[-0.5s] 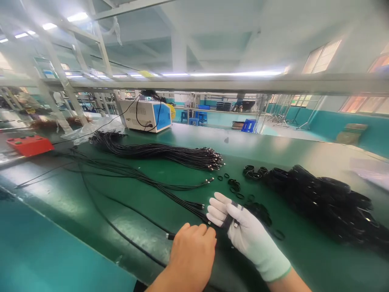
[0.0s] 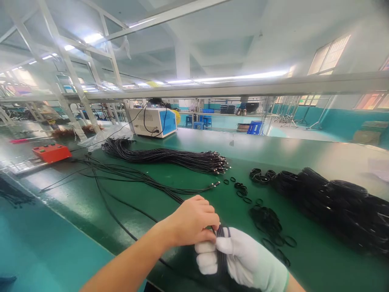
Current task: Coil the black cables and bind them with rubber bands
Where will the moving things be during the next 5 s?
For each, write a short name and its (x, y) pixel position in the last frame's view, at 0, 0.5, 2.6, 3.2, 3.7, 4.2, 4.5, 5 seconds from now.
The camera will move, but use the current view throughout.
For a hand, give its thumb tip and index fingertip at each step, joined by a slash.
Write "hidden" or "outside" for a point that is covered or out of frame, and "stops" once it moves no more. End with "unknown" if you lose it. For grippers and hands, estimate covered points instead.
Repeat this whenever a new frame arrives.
black cable: (222, 250) (225, 264) (229, 266) (228, 263) (226, 261) (228, 243) (226, 244) (227, 240)
left hand: (218, 238)/(216, 233) (217, 236)/(214, 245) (222, 257)/(235, 245) (228, 266)/(238, 259) (211, 239)/(229, 242) (216, 226)/(224, 219) (218, 229)/(221, 227) (214, 227)/(219, 222)

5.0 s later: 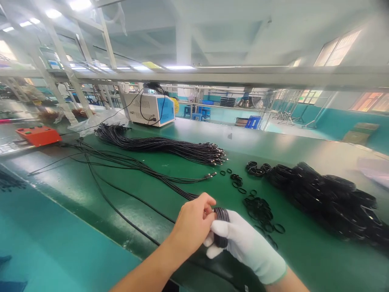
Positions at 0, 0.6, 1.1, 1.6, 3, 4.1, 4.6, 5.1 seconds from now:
black cable: (221, 227) (224, 229) (227, 228) (232, 224) (237, 211) (244, 218) (243, 221) (230, 220)
black rubber band: hidden hidden hidden hidden hidden (226, 228) (231, 218) hidden
left hand: (209, 215)/(214, 210) (209, 217)/(216, 211) (216, 215)/(224, 217) (225, 183)/(226, 185) unknown
right hand: (214, 226)/(206, 226) (219, 231)/(207, 227) (219, 238)/(214, 231) (229, 242)/(215, 224) (231, 227)/(225, 209) (238, 238)/(229, 209) (241, 237)/(225, 208) (241, 210)/(218, 219)

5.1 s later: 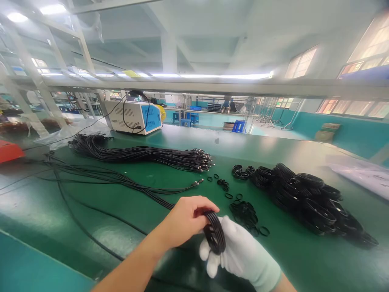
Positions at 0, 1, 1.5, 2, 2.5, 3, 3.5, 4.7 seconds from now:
black cable: (214, 233) (206, 226) (208, 226) (204, 227) (206, 229) (210, 230) (211, 226) (210, 226)
left hand: (208, 221)/(221, 216) (208, 227)/(205, 228) (198, 219)/(203, 218) (196, 217)/(210, 214) (200, 221)/(204, 226) (196, 227)/(195, 238) (198, 215)/(198, 218) (199, 211)/(207, 205)
right hand: (224, 221)/(202, 233) (205, 237)/(199, 220) (205, 235)/(199, 219) (200, 246)/(195, 223) (209, 238)/(198, 221) (213, 243)/(199, 217) (216, 238)/(203, 213) (211, 227)/(202, 222)

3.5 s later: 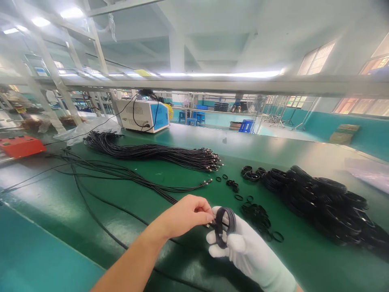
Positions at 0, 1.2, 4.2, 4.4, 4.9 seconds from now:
black cable: (119, 208) (119, 208) (208, 258) (266, 241) (335, 212)
left hand: (211, 215)/(211, 218) (211, 211)/(219, 205) (215, 229)/(214, 231) (215, 211)/(224, 218) (207, 218)/(208, 224)
right hand: (231, 240)/(216, 213) (224, 228)/(214, 223) (217, 235)/(218, 248) (229, 229)/(203, 251) (288, 193)/(279, 192)

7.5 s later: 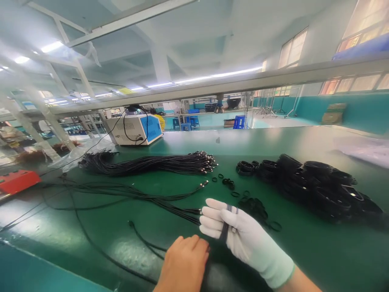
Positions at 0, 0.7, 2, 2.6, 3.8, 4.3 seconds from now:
black cable: (226, 228) (219, 244) (219, 267) (215, 255) (218, 264) (218, 251)
left hand: (201, 246)/(204, 253) (197, 241)/(204, 249) (213, 237)/(211, 237) (206, 250)/(209, 246) (208, 248)/(225, 250) (206, 239)/(214, 226)
right hand: (223, 214)/(213, 208) (219, 230)/(209, 222) (218, 252)/(200, 258) (208, 281)/outside (219, 259)/(208, 248) (209, 268)/(197, 244)

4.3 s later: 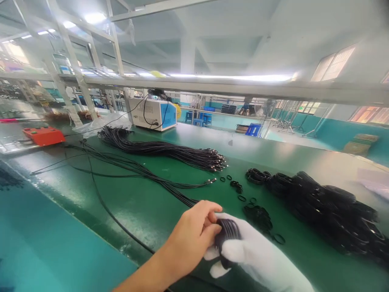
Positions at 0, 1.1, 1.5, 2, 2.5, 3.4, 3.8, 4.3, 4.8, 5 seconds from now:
black cable: (228, 240) (220, 240) (257, 213) (285, 203) (256, 204) (235, 218) (228, 225) (245, 229) (249, 227) (249, 224)
black rubber band: hidden hidden hidden (244, 194) (242, 207) (222, 229) (231, 244) (229, 241) (235, 222) hidden
left hand: (215, 226)/(225, 217) (207, 225)/(213, 227) (221, 198)/(221, 200) (244, 192)/(242, 191) (245, 201)/(238, 208) (224, 237)/(228, 213) (233, 254)/(234, 222) (216, 234)/(222, 244) (236, 216)/(231, 212) (231, 209)/(231, 200)
right hand: (222, 251)/(208, 228) (212, 244)/(202, 236) (248, 209)/(236, 205) (282, 190)/(272, 190) (247, 197)/(245, 194) (229, 227)/(222, 202) (216, 234)/(216, 201) (237, 245)/(229, 217) (251, 244)/(233, 216) (248, 238)/(230, 205)

